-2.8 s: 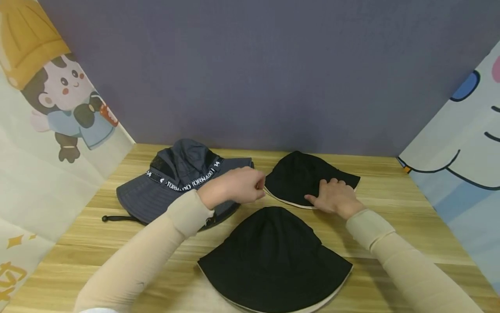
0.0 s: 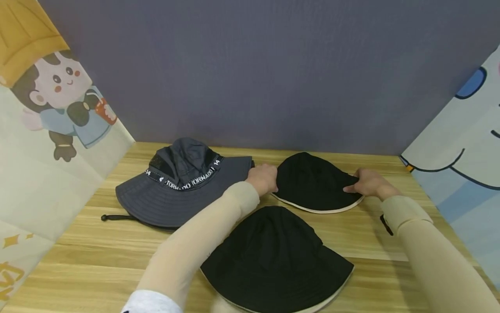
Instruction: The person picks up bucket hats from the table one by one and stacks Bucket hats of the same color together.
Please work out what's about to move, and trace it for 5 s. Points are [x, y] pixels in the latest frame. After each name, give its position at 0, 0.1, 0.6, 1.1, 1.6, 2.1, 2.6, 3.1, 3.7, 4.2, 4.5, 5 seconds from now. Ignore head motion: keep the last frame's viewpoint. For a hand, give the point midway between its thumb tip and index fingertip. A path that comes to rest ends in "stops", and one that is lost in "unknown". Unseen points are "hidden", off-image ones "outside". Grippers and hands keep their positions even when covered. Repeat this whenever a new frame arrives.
black bucket hat with cream trim: [314, 183] [314, 182] [314, 182] [311, 184] [307, 179] [302, 180] [298, 180] [294, 181] [284, 202] [283, 223] [282, 233] [280, 243]
left hand: [278, 186] [278, 185] [277, 178] [270, 172] [265, 165] [257, 166] [254, 173] [246, 179] [230, 201] [221, 222] [221, 235] [225, 253]
right hand: [353, 184] [353, 184] [353, 182] [352, 182] [351, 178] [349, 176] [347, 173] [343, 173] [336, 195] [336, 220] [337, 236] [330, 254]

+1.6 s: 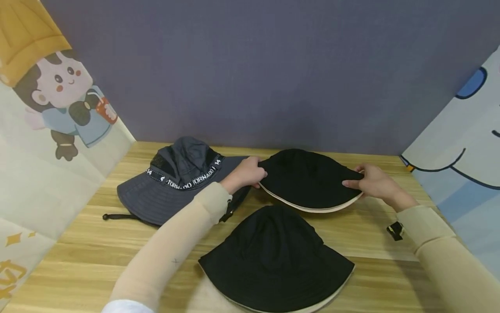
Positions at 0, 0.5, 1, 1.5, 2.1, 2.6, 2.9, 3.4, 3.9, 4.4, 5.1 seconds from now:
black bucket hat with cream trim: [308, 179] [303, 180] [299, 179] [295, 180] [285, 201] [284, 222] [283, 232] [281, 242] stops
left hand: [266, 165] [258, 165] [255, 172] [247, 178] [231, 200] [222, 220] [222, 234] [226, 252] [222, 256] [233, 243] [250, 266]
right hand: [352, 177] [350, 176] [348, 173] [344, 173] [337, 195] [337, 219] [338, 235] [331, 253] [326, 254] [325, 246] [309, 259]

